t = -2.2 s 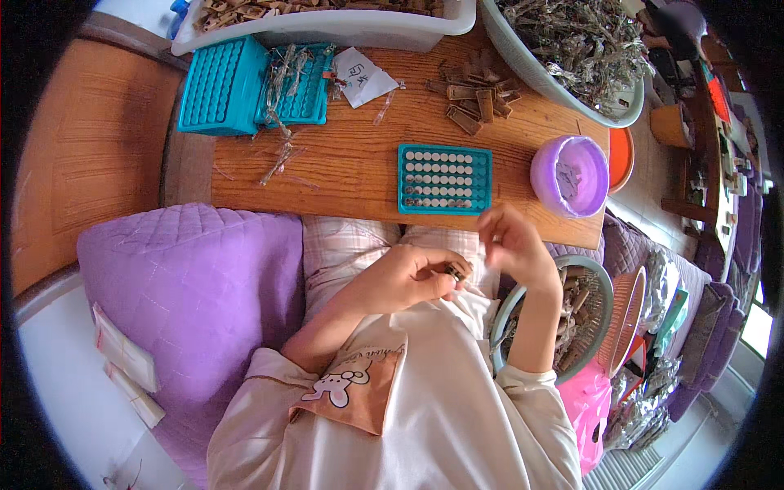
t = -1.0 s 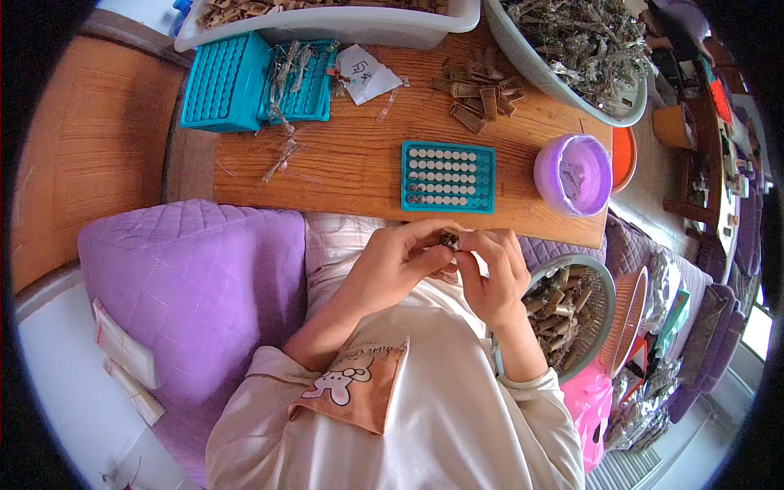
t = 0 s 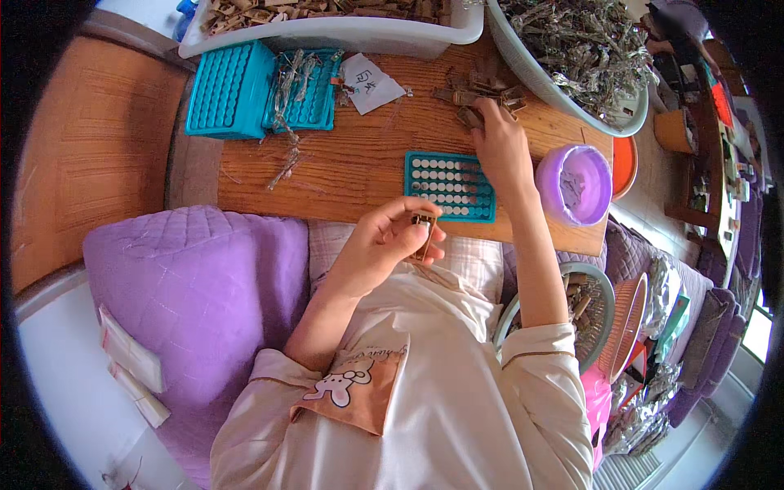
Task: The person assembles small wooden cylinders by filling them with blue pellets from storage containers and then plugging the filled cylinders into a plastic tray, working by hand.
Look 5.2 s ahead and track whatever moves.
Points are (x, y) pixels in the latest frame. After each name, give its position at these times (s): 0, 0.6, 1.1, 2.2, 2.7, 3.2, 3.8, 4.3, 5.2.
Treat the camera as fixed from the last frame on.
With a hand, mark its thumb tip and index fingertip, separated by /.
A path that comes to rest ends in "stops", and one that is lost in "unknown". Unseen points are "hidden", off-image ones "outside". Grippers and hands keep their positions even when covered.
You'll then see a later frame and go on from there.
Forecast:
brown cork-shaped half shell: (421, 235) (422, 208) (442, 222) (430, 204) (452, 212) (471, 215) (480, 236) (481, 240) hidden
brown half shell cover: (488, 110) (447, 208) (457, 227) (449, 206) (467, 214) (482, 219) (492, 241) (491, 244) hidden
small clear plastic tab: hidden hidden hidden hidden (568, 192) (583, 173) (502, 219) hidden hidden
left hand: (425, 231)/(437, 213) (416, 210)/(421, 176) (451, 247)/(446, 196) (415, 199)/(449, 183) (434, 201)/(461, 194) (459, 199)/(478, 195) (474, 221)/(496, 216) (471, 218)/(493, 219) (427, 24)/(428, 17)
right hand: (481, 128)/(484, 108) (454, 228)/(470, 211) (447, 245)/(461, 224) (573, 177)/(568, 168) (575, 192)/(570, 187) (593, 178)/(592, 166) (516, 218)/(514, 208) (503, 226)/(506, 218) (605, 320)/(600, 311)

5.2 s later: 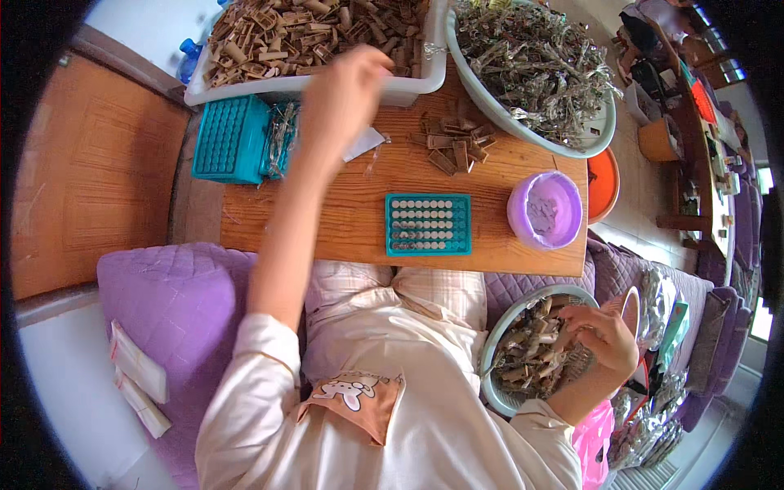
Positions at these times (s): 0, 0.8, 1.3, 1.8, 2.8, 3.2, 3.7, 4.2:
brown cork-shaped half shell: hidden (326, 10) (317, 165) (317, 167) (395, 227) (357, 244) (366, 251) (407, 239)
LED wire string with circuit module: hidden (508, 2) outside (614, 30) (436, 204) (410, 231) (416, 243) (427, 248)
left hand: (388, 79)/(389, 72) (349, 20)/(324, 23) (323, 156)/(322, 139) (330, 163)/(330, 155) (441, 230)/(426, 186) (408, 238)/(397, 204) (419, 257)/(409, 219) (401, 257)/(405, 206)
right hand: (580, 332)/(575, 323) (503, 5)/(513, 5) outside (624, 36)/(616, 23) (450, 204)/(447, 158) (414, 251)/(423, 192) (432, 260)/(431, 236) (443, 260)/(447, 248)

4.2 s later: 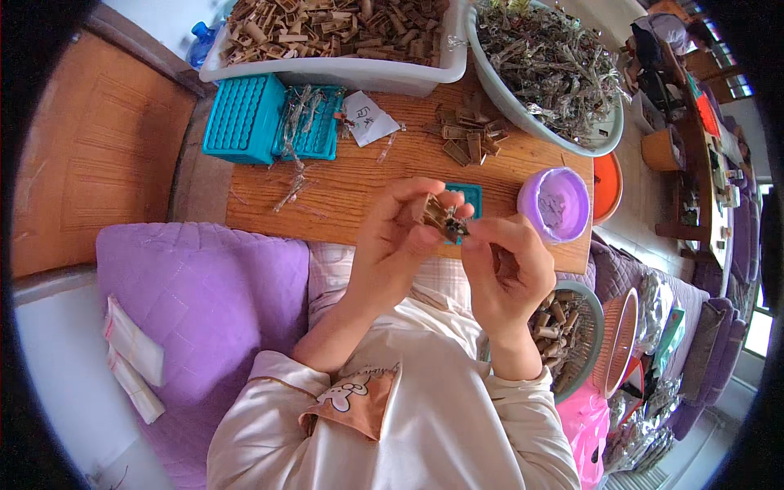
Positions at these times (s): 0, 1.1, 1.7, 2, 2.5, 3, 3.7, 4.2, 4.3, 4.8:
brown cork-shaped half shell: (437, 214) (425, 203) (427, 195) (441, 195) (399, 200) (425, 232) (423, 244) (433, 249) (433, 248) (425, 252)
LED wire string with circuit module: (454, 227) (428, 207) (425, 191) (443, 200) (399, 192) (426, 222) (425, 234) (433, 238) (434, 240) (427, 243)
left hand: (432, 231)/(436, 183) (429, 211)/(426, 176) (411, 187)/(424, 165) (442, 204)/(446, 175) (395, 191)/(396, 169) (425, 228)/(426, 205) (423, 234)/(435, 228) (436, 245)/(444, 229) (437, 248)/(444, 232) (425, 246)/(437, 241)
right hand: (469, 240)/(476, 227) (458, 234)/(464, 200) (456, 226)/(454, 181) (450, 209)/(452, 170) (469, 215)/(474, 199) (465, 225)/(470, 214) (470, 213)/(475, 197) (451, 243)/(457, 229) (450, 247)/(452, 234) (469, 204)/(475, 191)

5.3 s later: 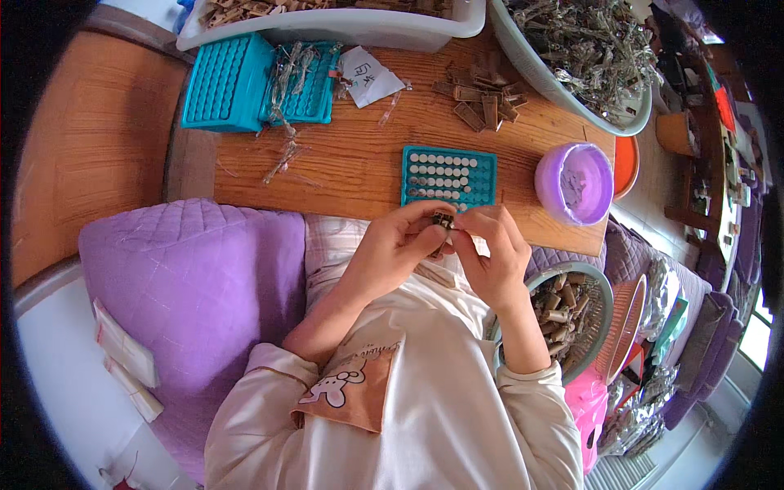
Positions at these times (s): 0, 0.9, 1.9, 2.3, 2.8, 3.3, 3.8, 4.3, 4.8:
brown cork-shaped half shell: (441, 229) (415, 223) (420, 186) (450, 217) (406, 181) (429, 199) (443, 208) (447, 212) (447, 212)
LED wire string with circuit module: (442, 222) (416, 213) hidden hidden hidden hidden hidden hidden hidden
brown half shell cover: (490, 111) (492, 111) (436, 190) (454, 211) (415, 180) (440, 199) (452, 209) (455, 213) (456, 215)
small clear plastic tab: hidden hidden hidden hidden hidden hidden (594, 174) (596, 183) (620, 181)
left hand: (441, 228)/(451, 212) (419, 220)/(432, 208) (423, 204)/(422, 163) (458, 230)/(457, 193) (382, 173)/(418, 155) (419, 191)/(442, 170) (427, 195)/(454, 179) (430, 195)/(455, 186) (431, 193)/(460, 190)
right hand: (459, 229)/(463, 219) (474, 137)/(483, 117) (437, 216)/(449, 195) (423, 231)/(430, 207) (519, 213)/(519, 191) (574, 173)/(572, 160) (593, 180)/(592, 182) (593, 188)/(599, 177) (609, 183)/(610, 166)

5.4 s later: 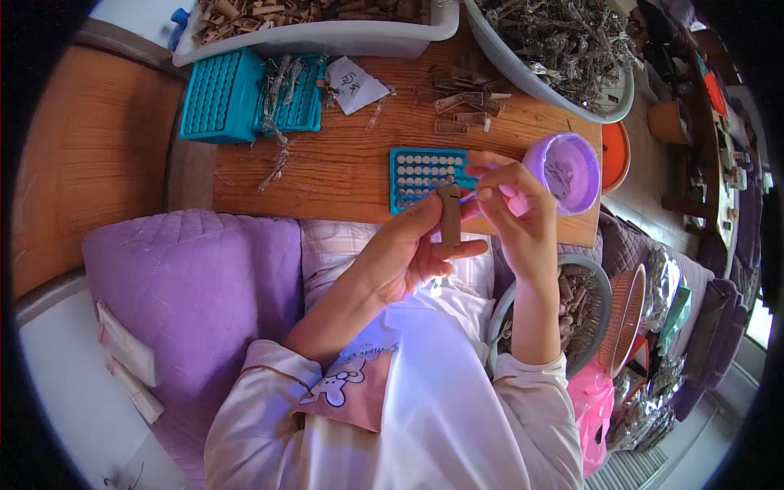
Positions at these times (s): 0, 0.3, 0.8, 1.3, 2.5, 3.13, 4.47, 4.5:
brown cork-shaped half shell: (448, 216) (455, 221) (463, 222) (472, 228) hidden hidden hidden hidden
brown half shell cover: (453, 217) (459, 222) (466, 223) (477, 229) hidden hidden hidden hidden
brown cork-shaped half shell: hidden hidden hidden hidden hidden (332, 15) (385, 153) (383, 158)
LED wire string with circuit module: hidden hidden hidden hidden hidden outside (446, 147) (448, 150)
small clear plastic tab: (468, 196) (472, 204) (476, 210) (490, 214) hidden hidden hidden hidden
left hand: (427, 191)/(461, 194) (437, 197)/(468, 201) (452, 198)/(476, 200) (473, 208)/(488, 202) outside outside (449, 164)/(433, 124) (443, 168)/(429, 129)
right hand: (481, 193)/(480, 188) (486, 199)/(485, 195) (484, 213)/(487, 210) (495, 215)/(499, 214) (612, 135)/(606, 119) outside (460, 159)/(477, 137) (460, 160)/(475, 139)

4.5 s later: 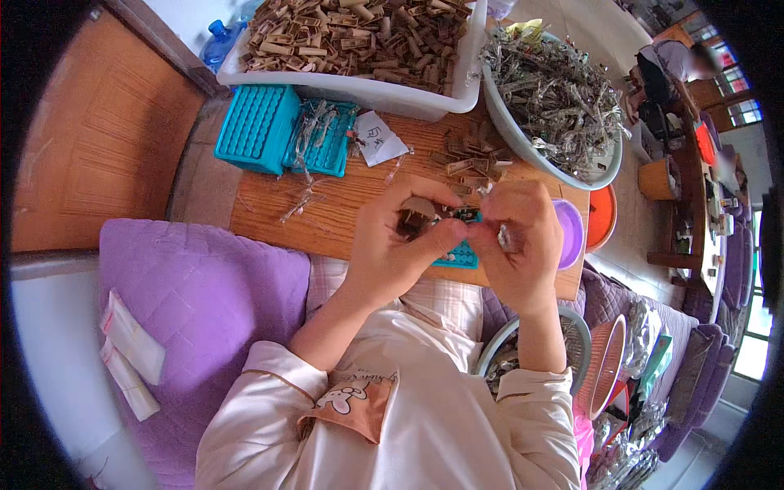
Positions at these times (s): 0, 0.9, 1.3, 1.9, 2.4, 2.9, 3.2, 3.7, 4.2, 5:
brown cork-shaped half shell: (414, 214) (400, 258) (413, 237) (426, 242) (421, 227) (420, 217) (424, 220) (431, 218) (381, 241) (404, 254)
LED wire string with circuit module: (464, 214) (445, 254) (460, 257) (425, 240) (417, 223) (418, 215) (420, 213) (434, 221) (382, 233) (406, 247)
left hand: (459, 228)/(451, 196) (436, 269)/(442, 237) (407, 249)/(439, 215) (430, 251)/(438, 212) (403, 218)/(413, 196) (412, 215)/(409, 188) (409, 211)/(416, 189) (428, 223)/(432, 197) (378, 231)/(387, 213) (404, 258)/(415, 238)
right hand: (472, 222)/(486, 208) (454, 269)/(462, 248) (462, 266)/(475, 252) (453, 267)/(445, 252) (438, 256)/(448, 222) (443, 250)/(456, 210) (448, 246)/(452, 201) (438, 226)/(438, 196) (459, 245)/(472, 227) (418, 255)/(420, 244)

